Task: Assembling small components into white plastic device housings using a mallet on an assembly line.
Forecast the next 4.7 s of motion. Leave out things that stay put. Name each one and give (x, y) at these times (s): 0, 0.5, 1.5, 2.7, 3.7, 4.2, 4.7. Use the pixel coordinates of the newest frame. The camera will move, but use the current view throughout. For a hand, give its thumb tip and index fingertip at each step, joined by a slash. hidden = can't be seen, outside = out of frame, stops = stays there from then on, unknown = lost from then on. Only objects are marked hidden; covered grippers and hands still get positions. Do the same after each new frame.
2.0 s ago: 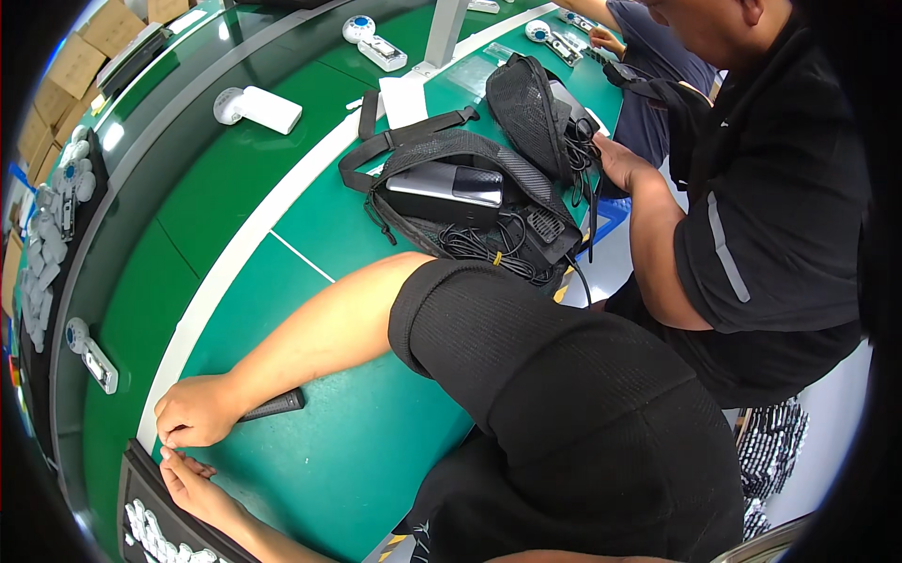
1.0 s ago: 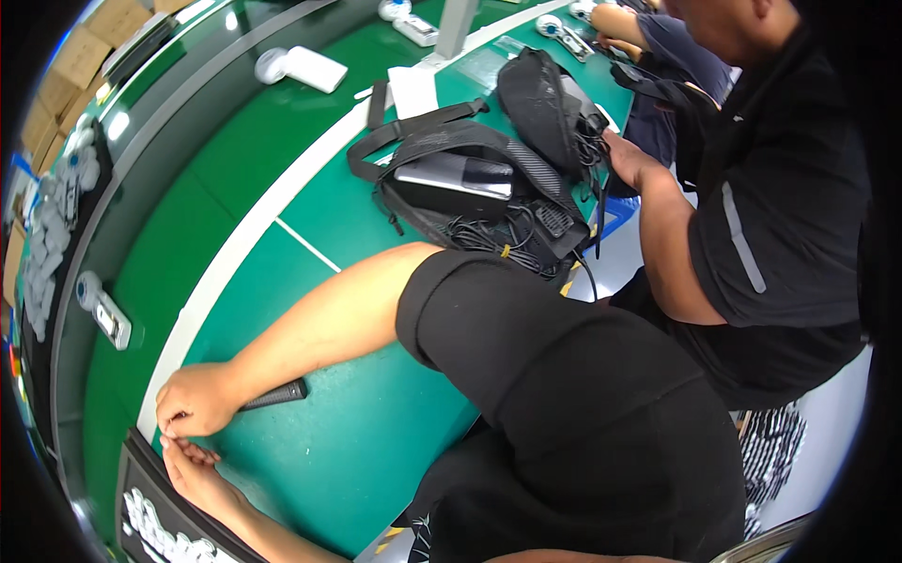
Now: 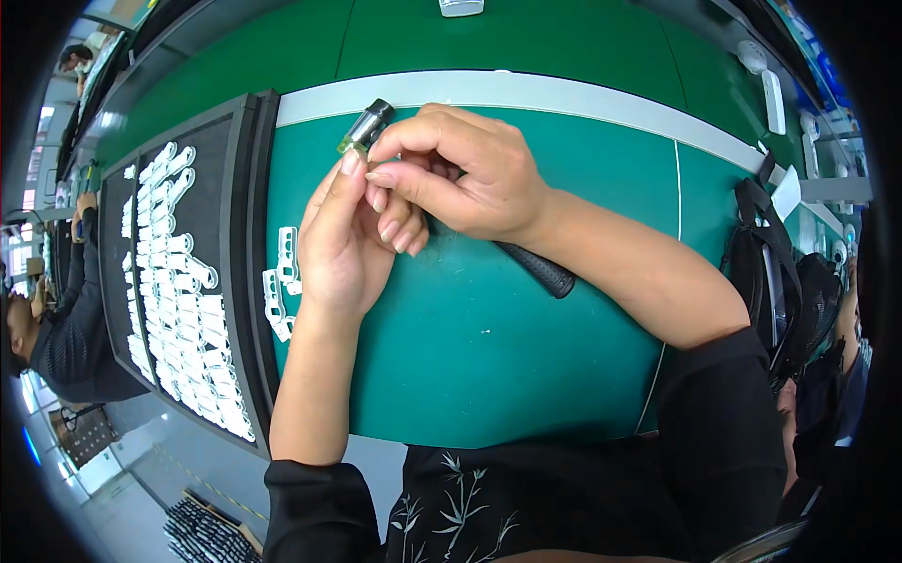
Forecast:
left hand: (341, 156)/(370, 201) (339, 154)/(372, 198) (346, 151)/(382, 188) (345, 155)/(385, 179) (298, 155)/(320, 191) (286, 160)/(306, 151) (291, 178)/(311, 136)
right hand: (385, 172)/(380, 159) (382, 170)/(375, 160) (389, 162)/(396, 158) (391, 173)/(399, 157) (329, 172)/(328, 166) (331, 174)/(310, 165) (336, 171)/(314, 161)

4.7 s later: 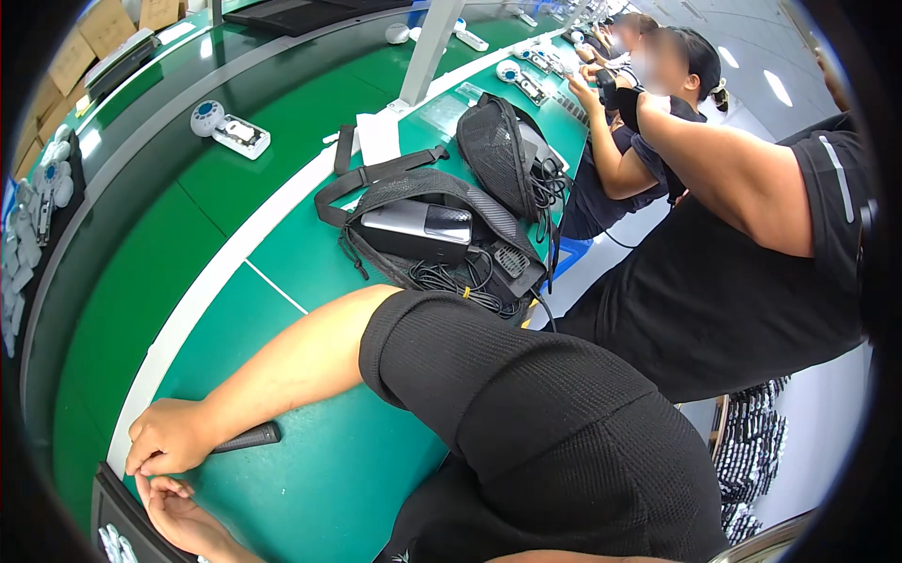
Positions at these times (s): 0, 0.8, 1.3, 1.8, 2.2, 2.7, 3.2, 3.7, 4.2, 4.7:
small mallet with black grip: (225, 442) (225, 442) (225, 442) (225, 442) (199, 452) (204, 448) (207, 448) stops
left hand: (147, 488)/(134, 459) (185, 467)/(132, 445) (194, 459)/(130, 445) (193, 457)/(132, 445) (176, 463)/(118, 461) (187, 461)/(136, 432) (184, 466)/(140, 431) (135, 502)/(131, 434) (128, 509)/(129, 435) (127, 508)/(126, 434)
right hand: (151, 470)/(141, 473) (146, 453)/(140, 445) (146, 449)/(136, 442) (148, 449)/(143, 443) (145, 445)/(141, 441) (145, 435)/(160, 444) (149, 437)/(161, 444) (152, 441)/(147, 439) stops

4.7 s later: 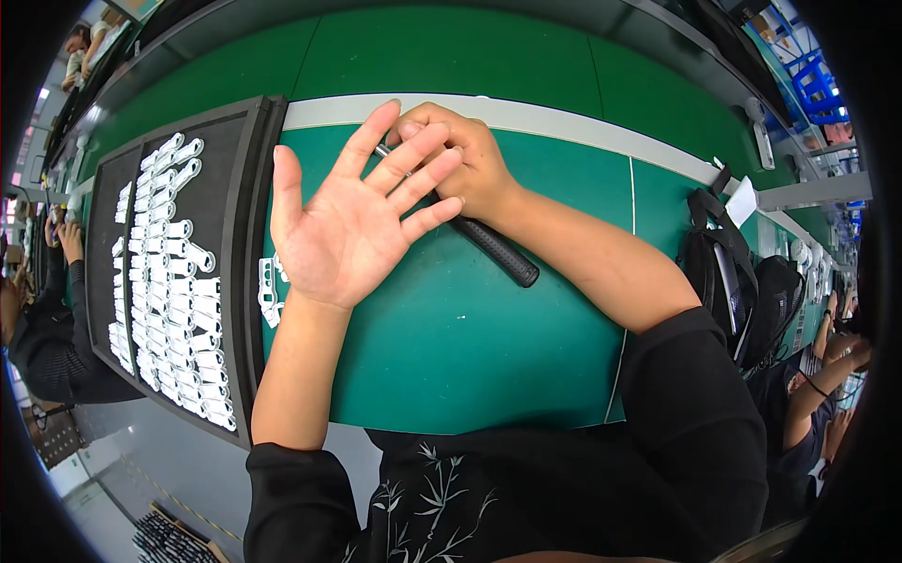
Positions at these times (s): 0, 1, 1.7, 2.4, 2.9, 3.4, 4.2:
right hand: (408, 148)/(401, 139) (412, 145)/(406, 137) (417, 150)/(419, 146) (407, 156)/(410, 148) (397, 165)/(394, 150) (390, 150)/(390, 146) (408, 147)/(395, 139)

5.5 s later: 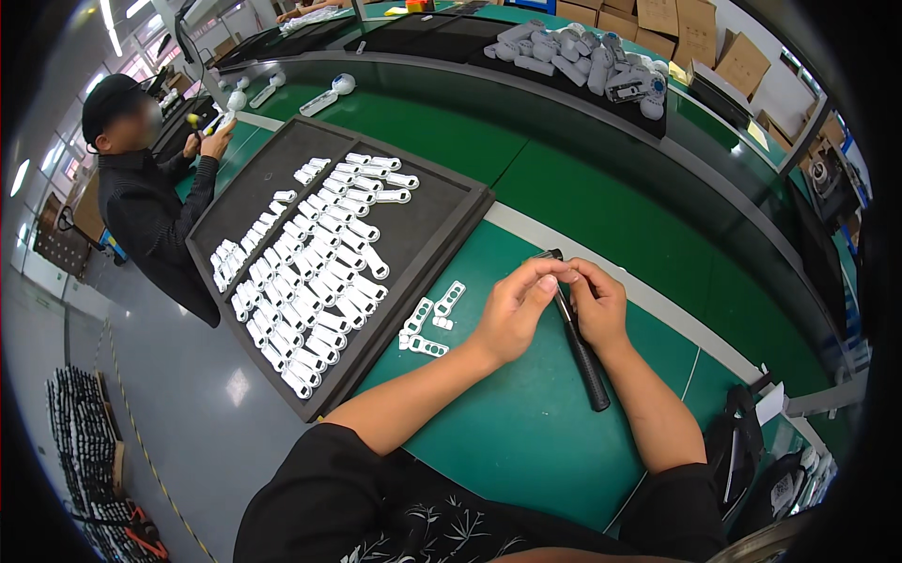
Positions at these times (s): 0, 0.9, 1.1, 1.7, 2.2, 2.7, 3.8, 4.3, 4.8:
small white plastic cover plate: (392, 196) (392, 196) (392, 196) (392, 196) (392, 196) (392, 196) (392, 196) (407, 186) (479, 192)
left hand: (549, 280)/(566, 269) (559, 288)/(575, 276) (561, 289)/(576, 277) (561, 289)/(575, 278) (563, 291)/(576, 280) (557, 273)/(558, 260) (407, 216)/(408, 202) (397, 202)/(400, 191) (464, 194)/(467, 182)

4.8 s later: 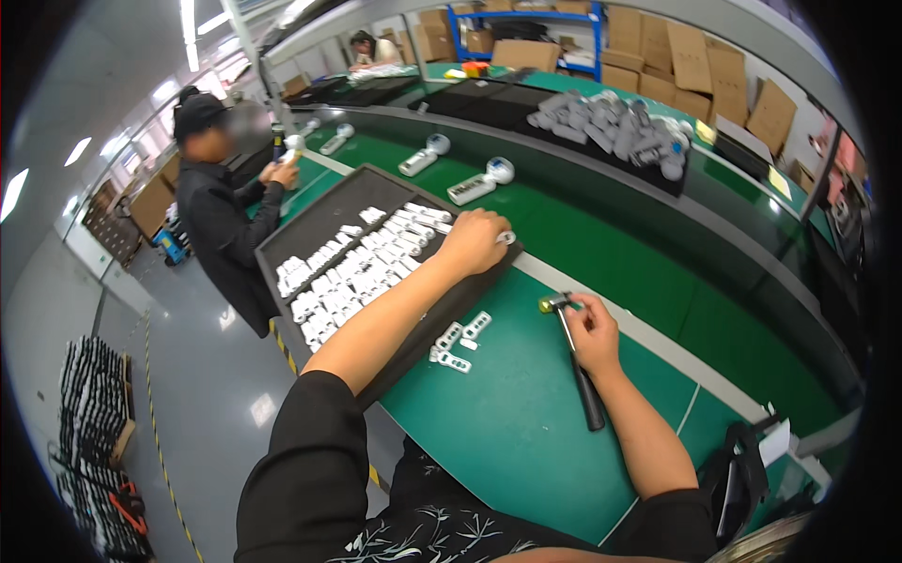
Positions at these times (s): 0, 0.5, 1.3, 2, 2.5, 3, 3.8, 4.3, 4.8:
small mallet with black grip: (576, 359) (577, 350) (577, 350) (577, 350) (577, 350) (577, 350) (577, 350) (592, 352) (563, 333)
white handheld fan with blue hub: (479, 183) (479, 183) (530, 203) (559, 262) (556, 273) (565, 278) (569, 282) (506, 243) (519, 241)
small white plastic cover plate: (502, 238) (612, 282) (606, 282) (599, 288) (567, 299) (564, 299) (567, 299) (504, 256) (507, 257)
left hand: (495, 243)/(498, 233) (604, 294)/(607, 277) (533, 219)/(515, 198) (562, 309)/(547, 266) (569, 325)/(552, 269) (569, 328)/(562, 280) (567, 333)/(564, 284) (527, 277)/(518, 248) (546, 297)/(542, 246)
right hand: (569, 313)/(571, 302) (591, 294)/(609, 276) (585, 295)/(595, 277) (592, 295)/(608, 279) (565, 316)/(581, 293) (566, 316)/(570, 292) (571, 308)/(574, 302) (583, 322)/(597, 317) (578, 315)/(573, 320)

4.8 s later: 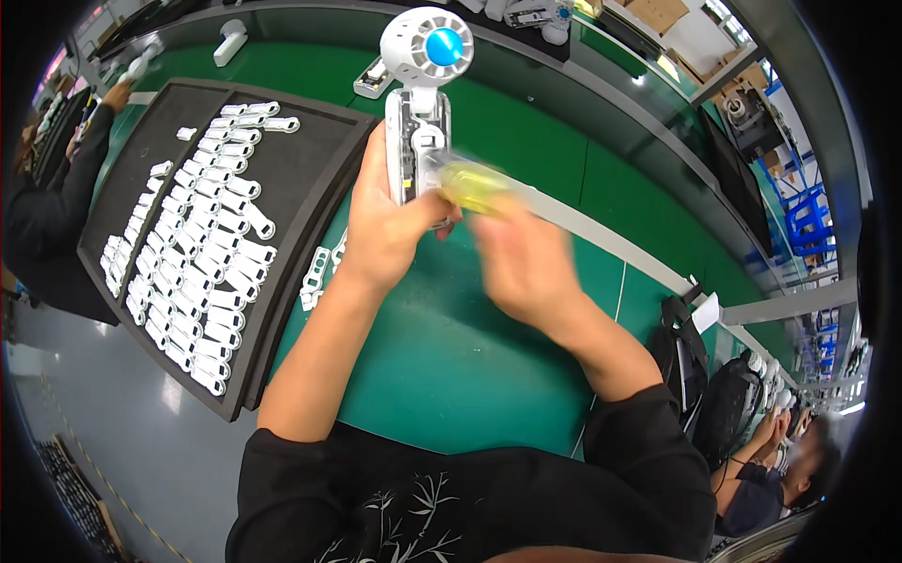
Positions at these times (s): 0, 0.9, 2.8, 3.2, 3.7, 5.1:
small mallet with black grip: (519, 260) (523, 239) (489, 279) stops
white handheld fan with blue hub: (420, 115) (423, 133) (590, 143) (594, 140) (626, 146) (585, 130)
left hand: (451, 194)/(430, 121) (447, 202)/(433, 136) (464, 187)/(473, 172) (636, 553)/(716, 490) unknown
right hand: (521, 221)/(501, 223) (490, 186)/(491, 225) (586, 149)/(617, 146) (572, 150)/(613, 145) (596, 141)/(600, 144) (572, 150)/(589, 125)

